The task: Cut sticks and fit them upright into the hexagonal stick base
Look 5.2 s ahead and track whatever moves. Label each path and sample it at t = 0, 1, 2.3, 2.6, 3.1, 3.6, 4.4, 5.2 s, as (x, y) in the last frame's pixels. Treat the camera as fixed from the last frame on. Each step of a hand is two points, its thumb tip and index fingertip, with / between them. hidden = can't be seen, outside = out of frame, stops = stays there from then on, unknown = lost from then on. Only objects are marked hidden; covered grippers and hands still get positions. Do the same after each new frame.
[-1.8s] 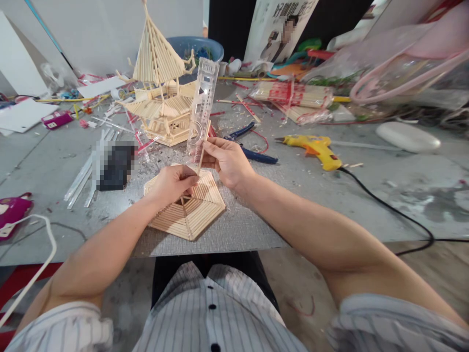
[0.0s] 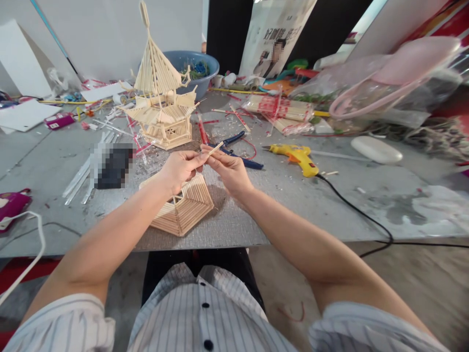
thin wooden stick: (208, 155) (180, 161) (174, 161) (183, 165) (181, 157) (184, 157) stops
blue pipe cutter: (233, 153) (229, 120) (221, 137) (227, 140) (237, 133) (210, 155) (203, 166) (203, 165)
left hand: (209, 154)/(205, 166) (184, 160)/(186, 163) (175, 153)/(177, 160) (186, 159)/(186, 167) (183, 155)/(185, 164) (184, 159)/(185, 170) (188, 163)/(185, 177) (189, 161)/(185, 176)
right hand: (206, 158)/(200, 155) (235, 132)/(232, 152) (224, 159)/(213, 150) (225, 168)/(207, 157) (225, 159)/(229, 142) (217, 173)/(213, 148) (211, 181)/(206, 161) (211, 180)/(209, 167)

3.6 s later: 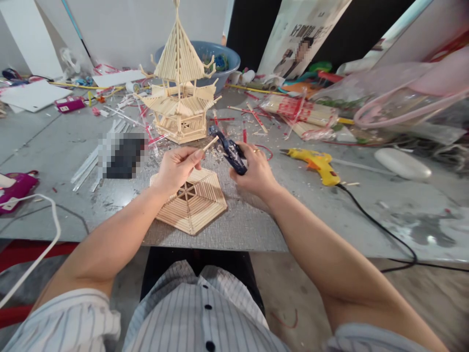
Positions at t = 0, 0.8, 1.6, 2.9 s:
thin wooden stick: (203, 151) (207, 156) (206, 152) (191, 154)
blue pipe cutter: (229, 152) (220, 163) (220, 161) (226, 147)
right hand: (232, 171)/(231, 144) (225, 179)/(221, 158) (225, 178)/(224, 164) (231, 165)/(233, 161)

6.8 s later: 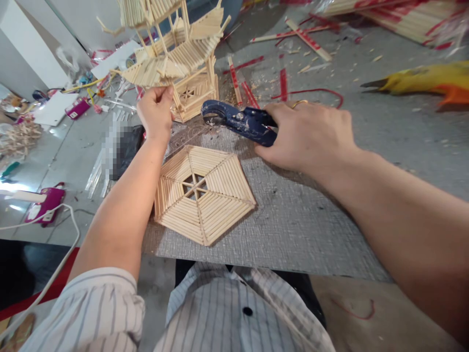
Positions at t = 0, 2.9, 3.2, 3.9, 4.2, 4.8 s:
thin wooden stick: (174, 99) hidden (177, 102) (178, 112) (166, 128) (166, 136)
right hand: (252, 144)/(261, 119) (243, 149)/(256, 118) (243, 149)/(257, 118) (244, 147)/(252, 121) (254, 147)/(260, 121) (250, 152)/(254, 120)

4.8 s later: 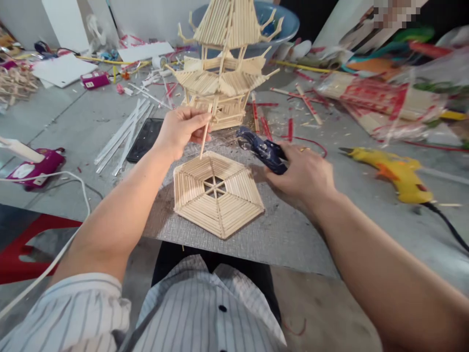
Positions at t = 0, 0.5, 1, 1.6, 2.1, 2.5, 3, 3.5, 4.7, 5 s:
thin wooden stick: (205, 134) (230, 143) (241, 151) (241, 150) (240, 148) (242, 147) (246, 146) stops
left hand: (210, 115)/(208, 122) (244, 139)/(232, 145) (252, 150)/(237, 154) (254, 149)/(240, 151) (250, 145)/(234, 155) (250, 147)/(235, 156) (259, 145)/(237, 156) stops
right hand: (264, 169)/(272, 145) (270, 168)/(269, 143) (266, 173)/(261, 147) (264, 173)/(263, 147) (266, 172)/(265, 147) (262, 173)/(262, 148) (262, 172)/(262, 150) (261, 172)/(262, 150) (264, 174)/(264, 155) (265, 173)/(265, 158)

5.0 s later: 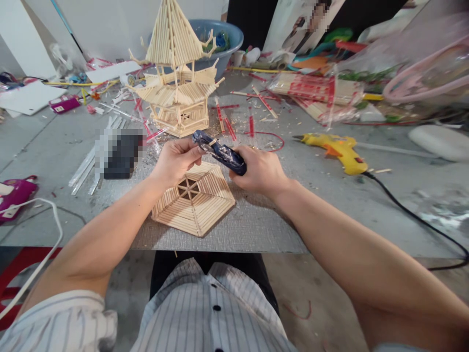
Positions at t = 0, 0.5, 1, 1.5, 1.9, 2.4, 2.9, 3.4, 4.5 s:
thin wooden stick: (203, 150) (200, 148) (201, 149) (199, 147) (190, 148) (168, 131) (178, 122) stops
blue pipe cutter: (224, 154) (220, 152) (221, 153) (219, 150) (226, 142) (230, 142) (229, 145) stops
left hand: (211, 147)/(200, 160) (209, 145)/(197, 156) (208, 147)/(198, 160) (205, 146)/(197, 157) (202, 142)/(199, 151) (166, 119)/(164, 123) (178, 116)/(178, 121) stops
right hand: (232, 171)/(231, 158) (229, 169)/(232, 159) (229, 169)/(229, 154) (227, 167)/(230, 158) (234, 162)/(236, 155) (236, 160)/(241, 143) (237, 163)/(238, 145) stops

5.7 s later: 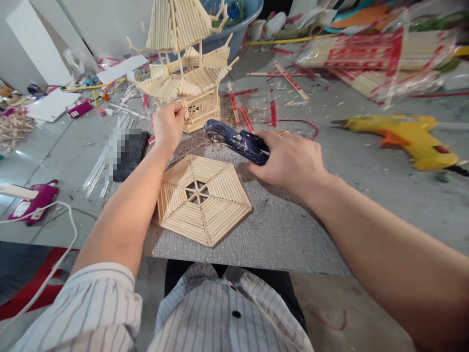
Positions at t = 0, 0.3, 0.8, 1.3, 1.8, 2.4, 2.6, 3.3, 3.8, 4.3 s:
thin wooden stick: (185, 115) (185, 115) (186, 116) (187, 119) (201, 142) (199, 149) stops
blue pipe cutter: (241, 143) (241, 143) (241, 142) (242, 137) (236, 142) (233, 148) stops
left hand: (186, 108)/(185, 118) (184, 109)/(186, 117) (183, 110)/(185, 115) (190, 121)/(190, 126) (207, 147)/(210, 148) (206, 151)/(211, 154) (206, 150)/(211, 155) (209, 151)/(204, 161) (206, 150)/(207, 159) (207, 149)/(209, 154)
right hand: (251, 162)/(254, 139) (250, 163)/(252, 140) (249, 163)/(251, 140) (252, 160)/(253, 133) (249, 163)/(247, 135) (244, 168)/(243, 142) (243, 168)/(243, 142) (244, 168)/(244, 147) (243, 168)/(248, 155) (242, 166)/(250, 157)

